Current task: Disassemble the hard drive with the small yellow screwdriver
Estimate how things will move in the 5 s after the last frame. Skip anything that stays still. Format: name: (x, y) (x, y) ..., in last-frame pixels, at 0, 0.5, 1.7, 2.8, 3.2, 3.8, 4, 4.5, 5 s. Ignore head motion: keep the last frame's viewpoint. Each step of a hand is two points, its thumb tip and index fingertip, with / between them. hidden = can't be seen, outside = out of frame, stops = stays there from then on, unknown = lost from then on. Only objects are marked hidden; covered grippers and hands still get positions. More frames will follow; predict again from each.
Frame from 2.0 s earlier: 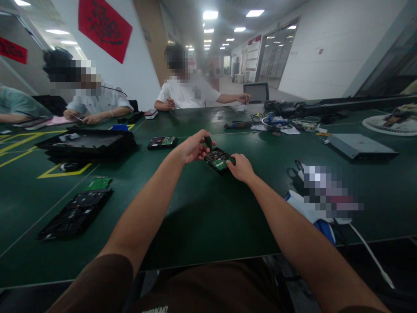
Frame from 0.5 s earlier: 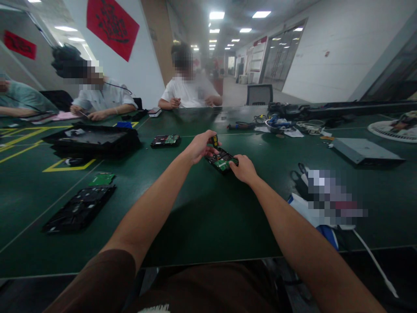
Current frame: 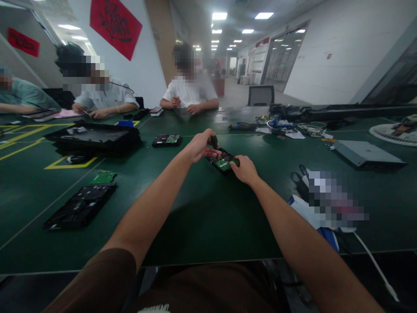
small yellow and black screwdriver: (214, 143) (215, 143) (214, 139) (191, 149) (194, 152) stops
left hand: (216, 133)/(217, 138) (216, 134)/(219, 139) (214, 127)/(218, 136) (209, 145)/(203, 156) (214, 152)/(207, 158) (217, 152)/(210, 160) (214, 149)/(209, 159) (209, 154)/(209, 153) (210, 156)/(211, 152)
right hand: (232, 161)/(235, 157) (232, 161)/(235, 157) (233, 158)/(235, 156) (255, 163)/(255, 158) (247, 166)/(248, 162) (247, 164)/(245, 163) (247, 163)/(246, 164) (243, 155)/(242, 157) (241, 157)/(240, 158)

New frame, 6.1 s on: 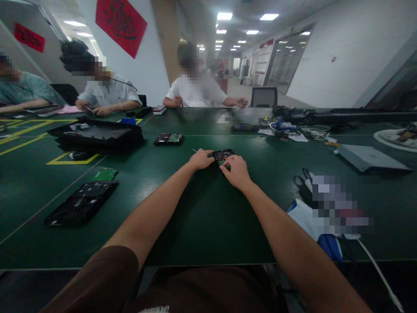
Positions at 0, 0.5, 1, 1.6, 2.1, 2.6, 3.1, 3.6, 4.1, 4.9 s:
small yellow and black screwdriver: (197, 152) (196, 152) (197, 152) (197, 152) (196, 152) (199, 147) (203, 141) (205, 139) stops
left hand: (213, 158)/(213, 151) (214, 157)/(213, 151) (214, 158)/(213, 152) (213, 158)/(212, 151) (214, 157)/(213, 151) (219, 157)/(216, 161) (214, 149)/(210, 144) (214, 137)/(210, 137) stops
right hand: (222, 165)/(224, 166) (228, 163)/(227, 164) (223, 165)/(223, 168) (224, 164)/(223, 167) (229, 159)/(228, 161) (239, 160)/(239, 159) (237, 161)/(237, 158) (221, 172)/(220, 167) stops

